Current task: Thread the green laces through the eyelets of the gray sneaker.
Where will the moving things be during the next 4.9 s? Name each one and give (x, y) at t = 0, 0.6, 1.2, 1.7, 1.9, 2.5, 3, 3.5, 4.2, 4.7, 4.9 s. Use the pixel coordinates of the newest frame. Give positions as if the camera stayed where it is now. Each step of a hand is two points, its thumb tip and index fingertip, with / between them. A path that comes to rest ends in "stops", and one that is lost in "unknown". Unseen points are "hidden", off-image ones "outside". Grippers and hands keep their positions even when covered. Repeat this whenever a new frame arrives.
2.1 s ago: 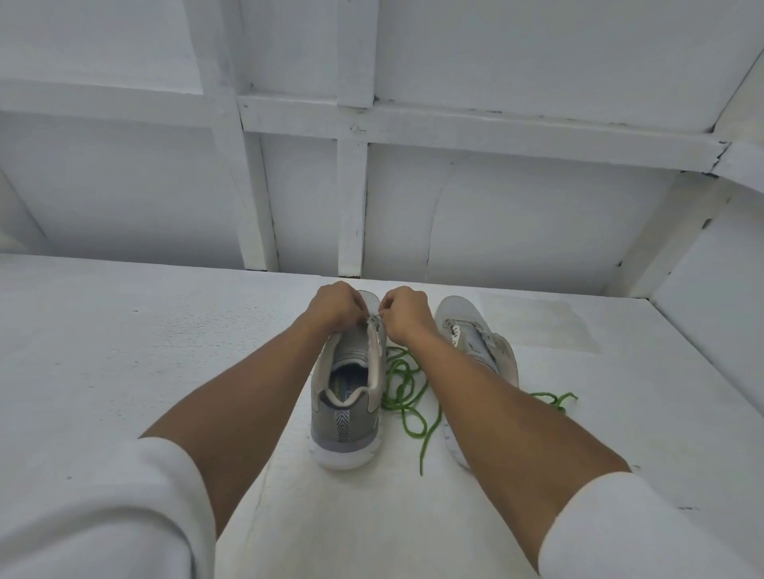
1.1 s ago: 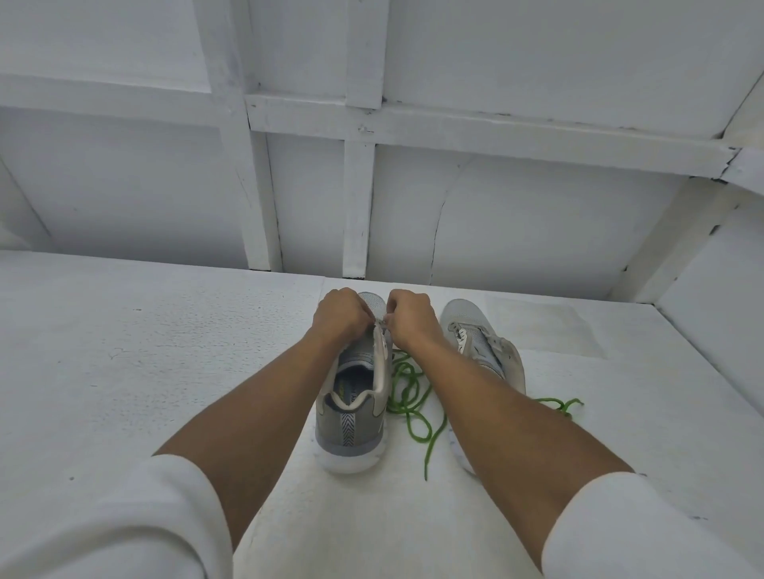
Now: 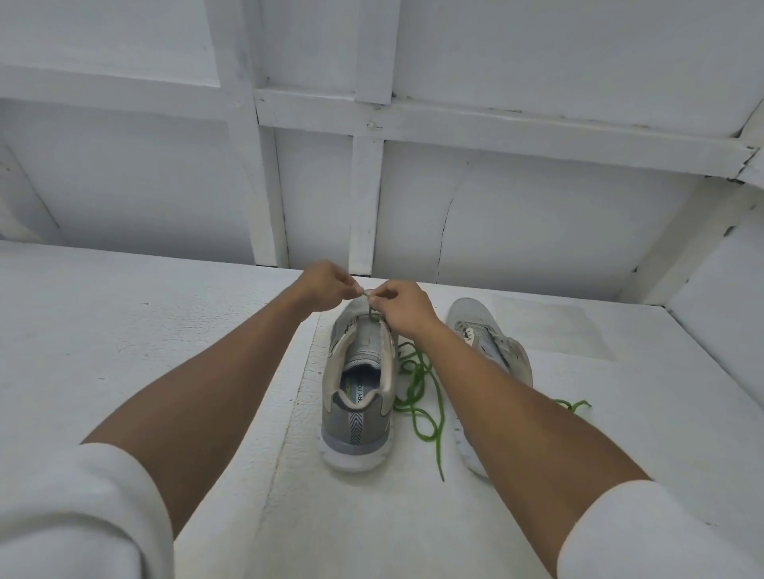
green shoelace: (415, 384) (416, 386) (412, 394) (415, 406) (417, 391) (334, 301) (357, 314) (396, 317) (380, 317) (368, 318) (387, 317)
left hand: (364, 288)/(357, 291) (346, 318)/(343, 325) (347, 319)/(347, 321) (346, 318)/(347, 323) (348, 317)/(348, 326) (235, 222)/(236, 214) (259, 230)/(256, 225) (335, 307)/(329, 307) (350, 315)/(356, 304) (344, 318)/(348, 318) (342, 318)/(349, 316)
right hand: (372, 299)/(368, 301) (376, 320)/(371, 323) (365, 318)/(361, 314) (362, 314)/(364, 311) (363, 317)/(385, 303) (403, 339)/(402, 350) (405, 340)/(402, 347) (403, 340)/(402, 346) (382, 331)/(407, 324) (393, 321)/(381, 318) (426, 297)/(410, 297)

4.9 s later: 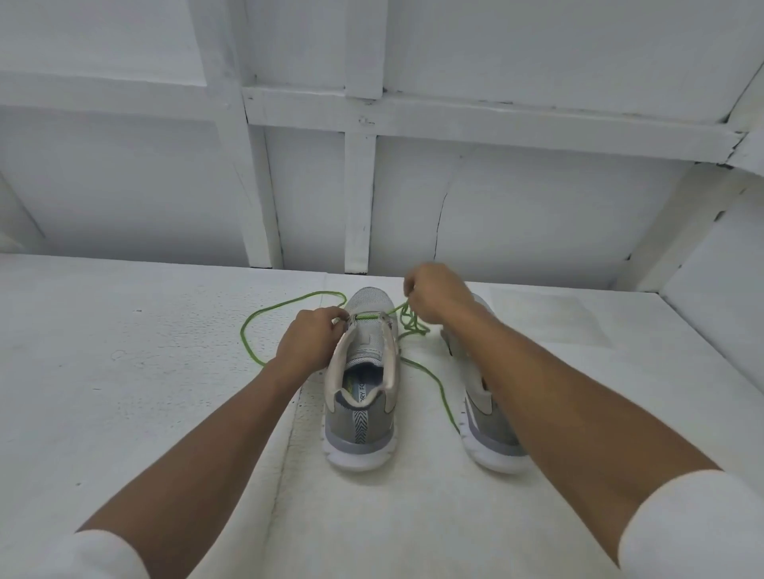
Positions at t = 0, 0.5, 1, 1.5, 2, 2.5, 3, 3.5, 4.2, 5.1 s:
green shoelace: (387, 314) (395, 321) (368, 316) (373, 313) (376, 315) (383, 316) (360, 317) (371, 316) (377, 316) (397, 312)
left hand: (341, 317)/(347, 315) (344, 315)/(347, 313) (321, 298)/(317, 304) (332, 300)/(332, 285) (344, 314)/(346, 317) (344, 314)/(346, 318) (345, 313)/(344, 315) (329, 309)/(324, 315) (357, 297)/(368, 289) (382, 320)/(380, 318)
right hand: (425, 293)/(409, 293) (408, 308)/(411, 308) (395, 332)/(395, 342) (384, 318)/(396, 328) (401, 327)/(397, 323) (440, 278)/(448, 292) (366, 313)/(392, 324) (397, 328)/(395, 332) (396, 331)/(391, 332) (395, 339)/(394, 335)

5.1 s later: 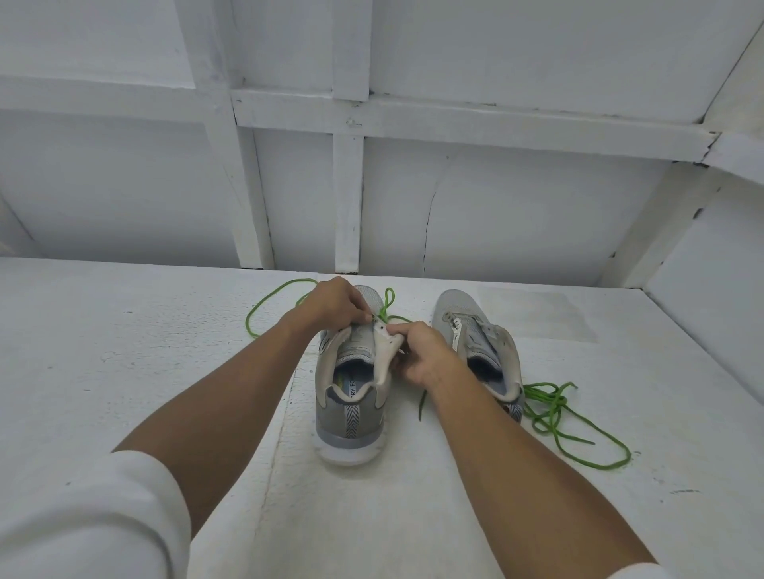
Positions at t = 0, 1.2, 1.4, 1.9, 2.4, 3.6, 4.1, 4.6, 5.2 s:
green shoelace: (386, 310) (381, 303) (381, 305) (381, 312) (367, 314) (390, 320) (400, 316) (405, 344) (404, 321)
left hand: (371, 318)/(369, 316) (376, 322)/(367, 312) (366, 315)/(363, 306) (354, 313)/(339, 307) (336, 310)/(330, 324) (334, 314)/(329, 328) (349, 296)/(353, 300) (388, 305)/(389, 305) (403, 242)/(406, 236)
right hand: (384, 336)/(383, 333) (378, 318)/(372, 322) (384, 324)/(379, 322) (397, 294)/(395, 303) (388, 317)/(381, 309) (405, 284)/(402, 287) (418, 261)/(416, 266) (404, 325)/(404, 326) (423, 263)/(421, 276)

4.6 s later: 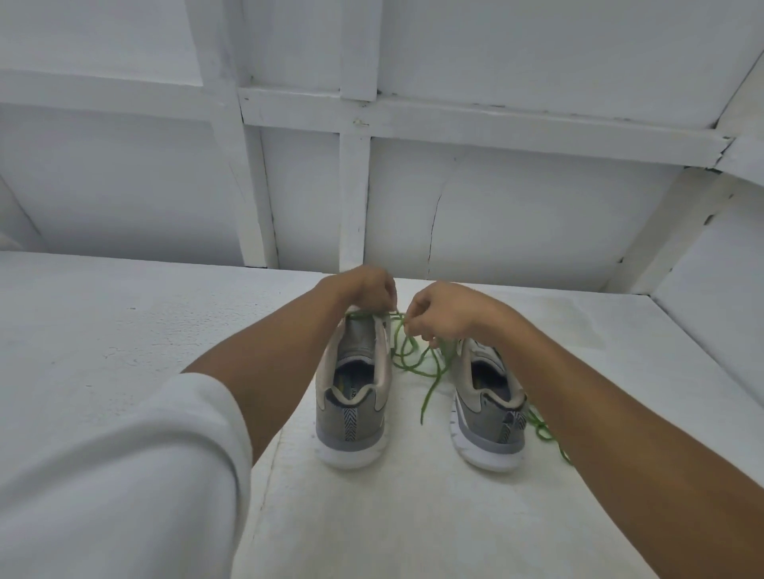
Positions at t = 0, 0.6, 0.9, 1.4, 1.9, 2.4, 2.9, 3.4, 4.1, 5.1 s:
green shoelace: (408, 346) (407, 324) (403, 323) (394, 311) (399, 314) (404, 317) (402, 315) (401, 307) (407, 312) (404, 337)
left hand: (392, 306)/(392, 307) (408, 243)/(411, 238) (394, 257)/(406, 252) (360, 222)/(358, 228) (366, 234)/(371, 226) (406, 246)/(418, 252) (428, 250)/(433, 231) (311, 236)/(307, 247) (257, 256)/(267, 262) (375, 239)/(361, 246)
right hand: (408, 328)/(408, 328) (428, 265)/(425, 278) (425, 237)/(422, 248) (459, 231)/(461, 241) (443, 225)/(427, 236) (444, 220)/(448, 230) (445, 234)/(425, 209) (502, 261)/(492, 244) (508, 288)/(492, 283) (396, 264)/(392, 268)

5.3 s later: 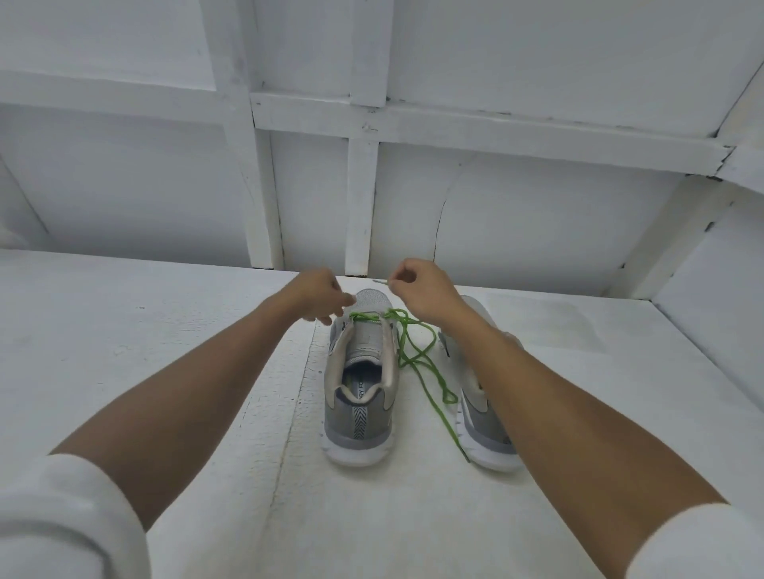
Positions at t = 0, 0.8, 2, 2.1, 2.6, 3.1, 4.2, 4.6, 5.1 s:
green shoelace: (412, 340) (407, 360) (341, 313) (353, 316) (383, 317) (386, 316) (366, 317) stops
left hand: (355, 297)/(341, 309) (339, 323)/(339, 327) (314, 289)/(319, 295) (268, 267)/(277, 266) (318, 298)/(315, 308) (344, 316)/(340, 317) (304, 290)/(300, 296) (306, 290)/(297, 293) (316, 302)/(307, 285)
right hand: (393, 280)/(389, 283) (369, 317)/(363, 321) (369, 307)/(371, 299) (373, 325)/(383, 321) (383, 337)/(396, 348) (387, 336)/(401, 348) (390, 337)/(401, 350) (399, 337)/(410, 351) (400, 339)/(409, 351)

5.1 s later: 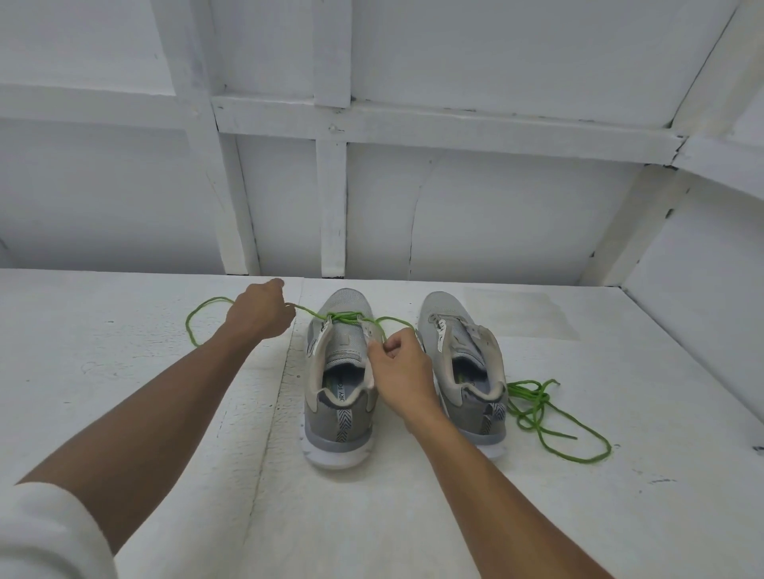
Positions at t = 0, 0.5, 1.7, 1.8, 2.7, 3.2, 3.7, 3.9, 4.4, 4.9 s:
green shoelace: (344, 318) (343, 319) (354, 319) (353, 319) (357, 319) (357, 319) (274, 313) (366, 321) (367, 322) (377, 322)
left hand: (291, 306)/(281, 290) (317, 318)/(311, 325) (345, 314)/(350, 312) (344, 316)/(348, 313) (348, 319)/(351, 315) (349, 319)/(354, 314) (356, 316)/(353, 311) (335, 320)/(330, 315) (305, 313)/(310, 348) (300, 314)/(309, 348)
right hand: (374, 339)/(384, 350) (357, 334)/(364, 343) (372, 336)/(368, 335) (373, 338)/(369, 335) (376, 345)/(370, 339) (374, 344)/(370, 338) (371, 329)/(360, 331) (387, 307)/(383, 312) (372, 318)/(368, 313) (397, 228)/(393, 227)

